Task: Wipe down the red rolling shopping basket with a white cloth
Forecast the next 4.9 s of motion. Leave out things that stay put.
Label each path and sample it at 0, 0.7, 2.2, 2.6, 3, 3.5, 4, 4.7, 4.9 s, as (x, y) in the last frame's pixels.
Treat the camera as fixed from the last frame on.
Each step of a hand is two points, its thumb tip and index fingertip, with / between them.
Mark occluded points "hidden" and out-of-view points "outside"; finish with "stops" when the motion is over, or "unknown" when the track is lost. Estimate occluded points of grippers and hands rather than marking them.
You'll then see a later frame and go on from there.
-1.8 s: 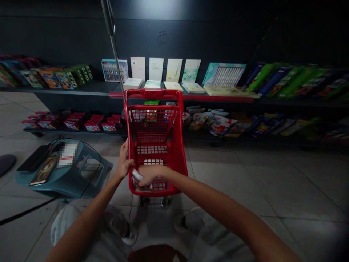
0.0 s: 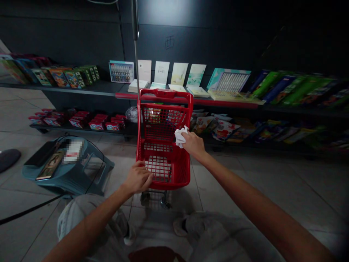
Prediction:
red rolling shopping basket: (164, 140) (161, 139) (172, 138) (169, 138) (169, 141) (170, 140) (170, 140) (173, 137) (173, 137)
white cloth: (181, 137) (169, 145) (182, 135) (181, 135) (182, 136) (182, 135) (181, 135) (146, 147) (156, 143)
left hand: (153, 177)/(152, 180) (141, 172)/(142, 173) (119, 185)/(122, 174) (34, 204)/(21, 200) (53, 180)/(42, 175) (53, 179)/(46, 174) (52, 180)/(46, 174) (44, 192)/(40, 183) (65, 246)/(70, 237)
right hand: (182, 140)/(181, 137) (169, 148)/(169, 143) (182, 137)/(186, 133) (181, 136)/(186, 137) (181, 137)/(188, 139) (181, 136)/(188, 139) (182, 136)/(188, 138) (156, 151)/(146, 144) (165, 149)/(157, 143)

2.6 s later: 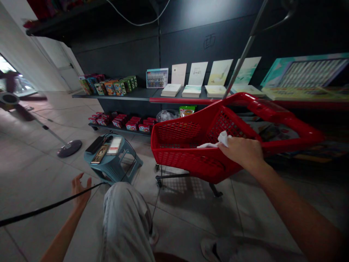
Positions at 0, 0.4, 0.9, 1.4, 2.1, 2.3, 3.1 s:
red rolling shopping basket: (204, 143) (205, 145) (206, 145) (206, 144) (211, 141) stops
white cloth: (220, 140) (221, 141) (222, 141) (221, 140) (178, 148) (189, 147) (189, 148)
left hand: (90, 179)/(84, 174) (101, 165)/(95, 160) (101, 164)/(98, 159) (101, 164)/(97, 159) (96, 172)/(95, 165) (107, 217)/(111, 211) (176, 148)/(172, 154)
right hand: (220, 142)/(227, 144) (220, 142)/(230, 147) (221, 142)/(230, 146) (221, 142)/(229, 145) (188, 154)/(177, 146) (199, 154)/(189, 147) (190, 147)/(188, 150)

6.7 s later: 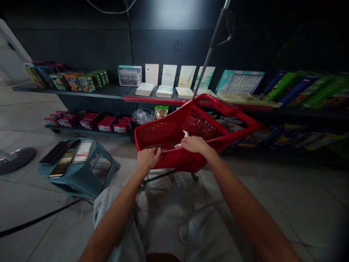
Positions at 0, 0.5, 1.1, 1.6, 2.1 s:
white cloth: (183, 140) (178, 142) (168, 150) (170, 152) (173, 153)
left hand: (160, 149)/(155, 155) (159, 151)/(155, 158) (161, 155)/(162, 145) (158, 159)/(166, 152) (162, 155)/(162, 152)
right hand: (180, 144)/(182, 147) (179, 144)/(179, 138) (171, 153)/(168, 152) (174, 152)/(171, 146) (179, 153)/(175, 149)

